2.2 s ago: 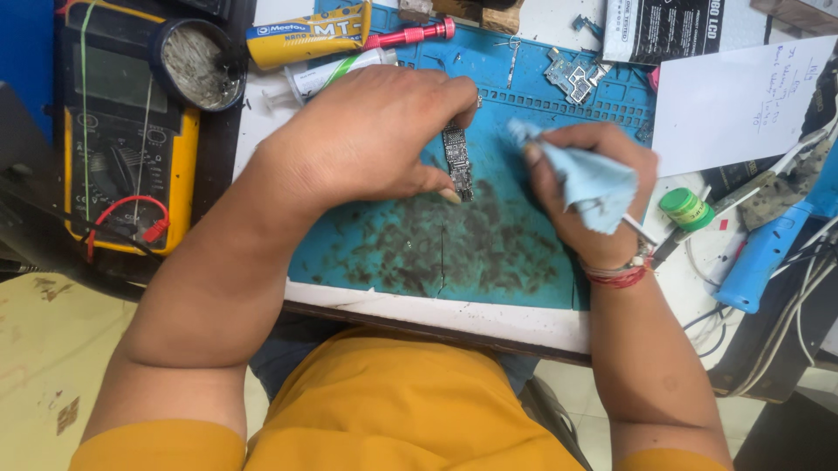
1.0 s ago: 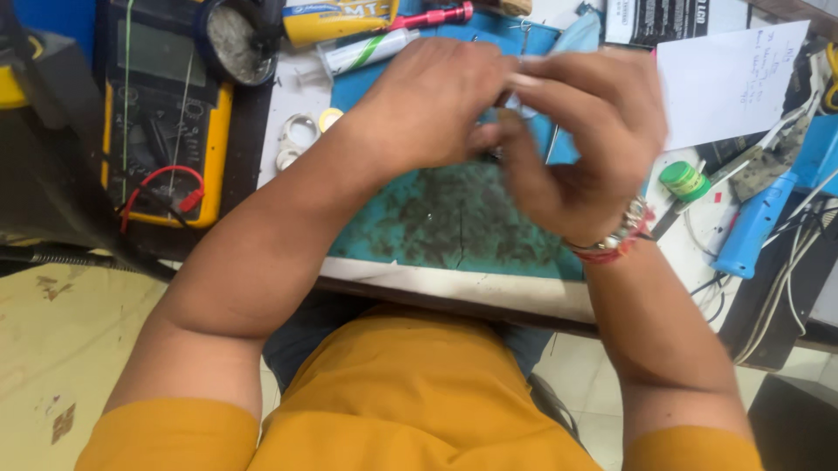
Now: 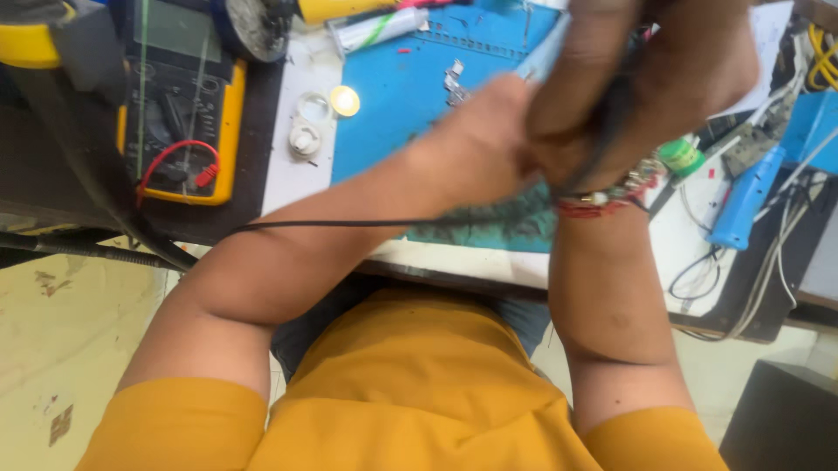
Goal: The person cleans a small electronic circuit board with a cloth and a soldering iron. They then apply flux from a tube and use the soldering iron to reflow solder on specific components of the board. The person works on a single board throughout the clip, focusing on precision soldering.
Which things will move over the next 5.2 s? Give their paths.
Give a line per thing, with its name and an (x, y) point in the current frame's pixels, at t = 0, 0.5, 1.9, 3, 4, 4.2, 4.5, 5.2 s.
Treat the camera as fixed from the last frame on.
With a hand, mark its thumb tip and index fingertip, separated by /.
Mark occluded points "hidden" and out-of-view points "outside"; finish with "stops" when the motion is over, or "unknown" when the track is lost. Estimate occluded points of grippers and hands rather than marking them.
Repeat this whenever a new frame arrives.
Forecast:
small circuit board: (457, 92) (457, 92) (482, 119) (488, 131) stops
dark grey soldering iron: (613, 111) (643, 187) (622, 158) (593, 178) stops
left hand: (546, 158)/(568, 136) (533, 327)/(540, 321) (472, 120)/(480, 96) (477, 150)/(499, 92) stops
right hand: outside (659, 187)/(649, 179) (574, 120)/(585, 113) (542, 160)/(558, 154) stops

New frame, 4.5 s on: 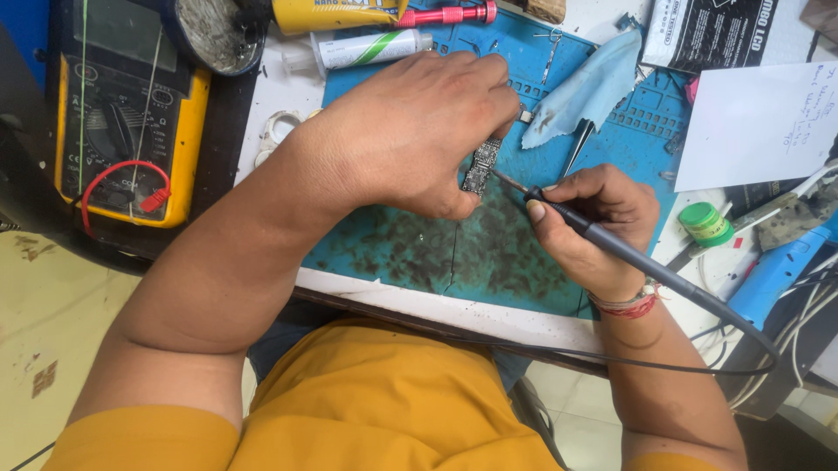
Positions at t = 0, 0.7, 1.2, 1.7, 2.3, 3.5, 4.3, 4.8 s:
dark grey soldering iron: (594, 233) (592, 233) (591, 233) (591, 232) (617, 234) (587, 236) stops
left hand: (462, 195)/(486, 132) (462, 196)/(486, 133) (462, 195)/(488, 132) (459, 197)/(486, 132) (463, 195)/(500, 114) (459, 197)/(485, 113) stops
right hand: (536, 203)/(556, 199) (536, 203)/(555, 198) (533, 200)/(552, 198) (531, 202)/(552, 200) (566, 197)/(577, 189) (524, 201)/(546, 199) stops

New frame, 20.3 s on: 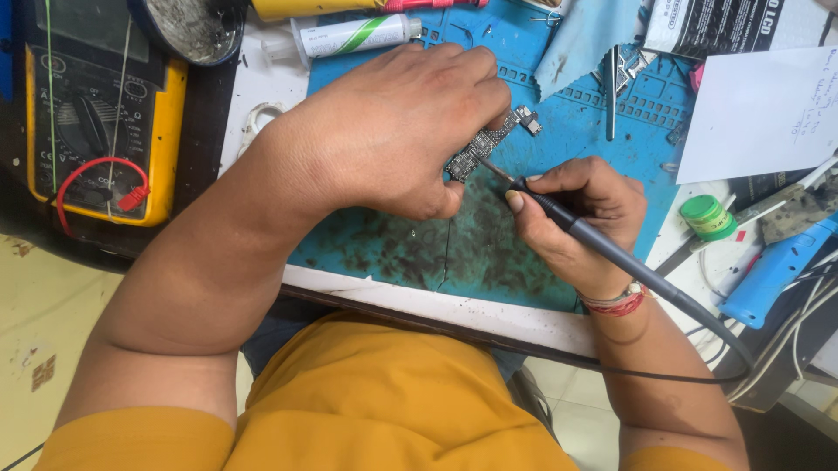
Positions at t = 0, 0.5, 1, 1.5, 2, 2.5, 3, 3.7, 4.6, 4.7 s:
small circuit board: (484, 143) (485, 144) (485, 144) (485, 144) (484, 143) (489, 141) (503, 140) (468, 144) stops
light blue cloth: (585, 35) (585, 35) (585, 35) (585, 35) (585, 35) (585, 35) (585, 35) (585, 35) (603, 111) (610, 111)
metal tweezers: (610, 93) (610, 93) (610, 93) (610, 93) (610, 93) (610, 93) (610, 93) (610, 93) (739, 139) (746, 139)
dark grey soldering iron: (580, 230) (577, 230) (578, 231) (577, 229) (595, 235) (612, 247) (603, 287) (579, 261) (575, 254) (575, 254)
white flux syringe with green stripe: (354, 35) (354, 35) (354, 35) (354, 35) (354, 35) (354, 35) (354, 35) (344, 33) (373, 100) (377, 103)
left hand: (445, 187)/(479, 120) (444, 187)/(479, 120) (445, 189)/(480, 122) (445, 189)/(480, 122) (446, 189)/(481, 122) (452, 185)/(484, 117) (475, 159)/(492, 111) (330, 66)/(315, 26) (397, 120)/(384, 93) (402, 122)/(385, 96)
right hand: (517, 194)/(540, 190) (514, 195)/(537, 190) (514, 196)/(537, 189) (512, 196)/(536, 188) (535, 195)/(558, 190) (552, 201)/(569, 208) (544, 201)/(559, 195) (596, 213)/(597, 183) (833, 115)/(820, 124) outside

